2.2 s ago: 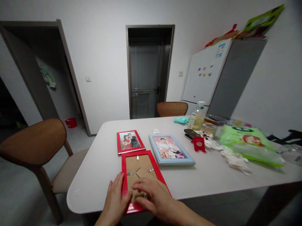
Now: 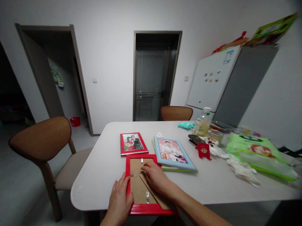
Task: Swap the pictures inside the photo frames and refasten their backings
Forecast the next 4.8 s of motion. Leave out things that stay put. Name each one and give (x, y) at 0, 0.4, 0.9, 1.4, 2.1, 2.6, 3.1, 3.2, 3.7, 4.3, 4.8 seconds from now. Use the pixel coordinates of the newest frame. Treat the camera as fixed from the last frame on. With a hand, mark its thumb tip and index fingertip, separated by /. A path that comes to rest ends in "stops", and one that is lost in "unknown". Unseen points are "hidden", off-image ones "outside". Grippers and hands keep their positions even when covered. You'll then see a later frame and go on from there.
left hand: (129, 193)/(130, 177) (129, 193)/(129, 177) (129, 191)/(129, 176) (129, 193)/(129, 178) (128, 192)/(129, 178) (129, 191)/(130, 178) (129, 193)/(130, 178) (129, 193)/(130, 177) (129, 192)/(130, 178) (130, 191)/(131, 178) (133, 188)/(131, 178)
right hand: (144, 172)/(141, 173) (132, 172)/(131, 176) (134, 189)/(132, 187) (150, 198)/(142, 197) (152, 195)/(146, 184) (154, 193)/(148, 183) (152, 195)/(147, 185) (152, 194)/(147, 184) (152, 191)/(146, 181) (153, 189)/(145, 179) (154, 187)/(146, 176)

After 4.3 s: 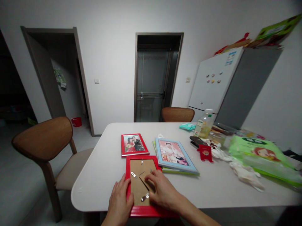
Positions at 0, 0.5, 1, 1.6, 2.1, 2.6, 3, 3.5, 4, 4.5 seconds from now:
brown backing board with stand: (146, 181) (146, 180) (147, 181) (144, 179) (145, 180) (142, 182) (108, 179) (107, 180) (102, 180) (102, 180)
left hand: (130, 192)/(131, 179) (133, 189)/(131, 179) (133, 189)/(132, 179) (131, 199)/(140, 186) (129, 198)/(140, 189) (128, 199)/(138, 193) (91, 199)/(101, 190) (98, 197)/(103, 186) (148, 213)/(141, 188) (146, 221)/(141, 191)
right hand: (153, 191)/(146, 180) (154, 189)/(147, 178) (155, 188)/(147, 176) (153, 180)/(146, 170) (157, 174)/(152, 178) (144, 164)/(141, 165) (148, 177)/(144, 172) (154, 165)/(154, 168) (161, 164)/(158, 162) (165, 163)/(164, 156)

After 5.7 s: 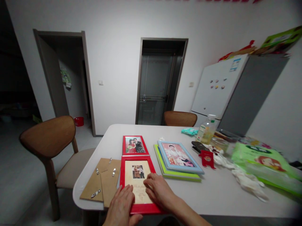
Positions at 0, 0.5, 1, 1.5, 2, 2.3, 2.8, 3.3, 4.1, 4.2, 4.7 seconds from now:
wedding photo with cream paper insert: (140, 181) (140, 181) (140, 181) (140, 180) (140, 181) (140, 181) (140, 181) (140, 180) (134, 167) (124, 175) (121, 179)
left hand: (136, 217)/(135, 196) (136, 218)/(135, 194) (136, 217)/(136, 195) (136, 217)/(136, 195) (136, 217)/(136, 195) (136, 217)/(136, 194) (138, 216)/(136, 193) (135, 209)/(135, 191) (135, 181)/(139, 164) (121, 177)/(122, 162) (108, 189)/(109, 177)
right hand: (148, 189)/(148, 191) (151, 203)/(151, 194) (150, 189)/(148, 190) (148, 187)/(146, 187) (148, 186)/(147, 187) (149, 180)/(147, 179) (143, 193)/(140, 181) (144, 186)/(144, 171) (149, 165)/(148, 158) (151, 167)/(150, 161) (157, 175)/(156, 171)

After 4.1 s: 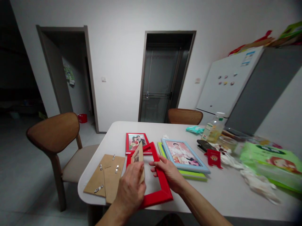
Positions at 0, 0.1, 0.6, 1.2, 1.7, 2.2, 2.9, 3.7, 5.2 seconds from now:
large red photo frame: (146, 176) (147, 176) (147, 179) (145, 182) stops
wedding photo with cream paper insert: (138, 164) (128, 172) (124, 176) (125, 175) (126, 159) (153, 175) (151, 175) (146, 175) (143, 181)
left hand: (139, 178)/(143, 161) (125, 174)/(126, 159) (112, 185)/(113, 173) (119, 199)/(128, 179) (121, 170)/(122, 160) (132, 179)/(129, 166) (134, 201)/(140, 185) (134, 197)/(140, 196) (112, 212)/(118, 185)
right hand: (153, 163)/(152, 156) (155, 165)/(154, 159) (161, 172)/(160, 168) (135, 173)/(135, 158) (138, 154)/(141, 144) (160, 163)/(156, 159) (157, 164)/(152, 161) (149, 165)/(153, 165) (129, 181)/(129, 171)

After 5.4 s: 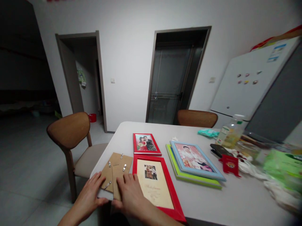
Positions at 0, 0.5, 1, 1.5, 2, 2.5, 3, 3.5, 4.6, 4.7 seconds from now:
large red photo frame: (154, 185) (154, 185) (154, 185) (154, 184) (149, 177) stops
brown backing board with stand: (116, 174) (113, 169) (143, 173) (152, 182) (149, 176) stops
left hand: (104, 198)/(106, 178) (104, 184)/(105, 174) (135, 190)/(134, 172) (150, 207)/(148, 188) (147, 213)/(145, 190) (147, 209)/(144, 194) (148, 210)/(144, 186) (145, 211)/(145, 185) (146, 212)/(145, 189) (146, 212)/(145, 193)
right hand: (114, 199)/(118, 179) (118, 175)/(114, 171) (158, 176)/(152, 171) (166, 195)/(159, 187) (165, 203)/(158, 192) (154, 174)/(154, 174) (158, 175)/(157, 175) (150, 199)/(148, 199) (147, 196)/(144, 195) (146, 196)/(144, 195)

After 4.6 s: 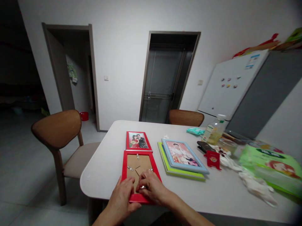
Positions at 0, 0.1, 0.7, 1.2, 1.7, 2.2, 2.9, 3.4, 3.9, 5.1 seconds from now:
left hand: (138, 208)/(137, 186) (138, 208)/(137, 190) (138, 210)/(137, 185) (138, 209)/(138, 185) (137, 210)/(136, 181) (138, 210)/(137, 182) (139, 210)/(137, 183) (138, 210)/(137, 182) (139, 209)/(138, 183) (127, 203)/(136, 188)
right hand: (139, 192)/(137, 192) (139, 192)/(136, 192) (139, 187)/(138, 189) (133, 175)/(131, 177) (136, 177)/(133, 178) (138, 177)/(135, 178) (141, 180)/(136, 180) (142, 179)/(136, 179) (144, 176)/(138, 174) (135, 187)/(133, 171)

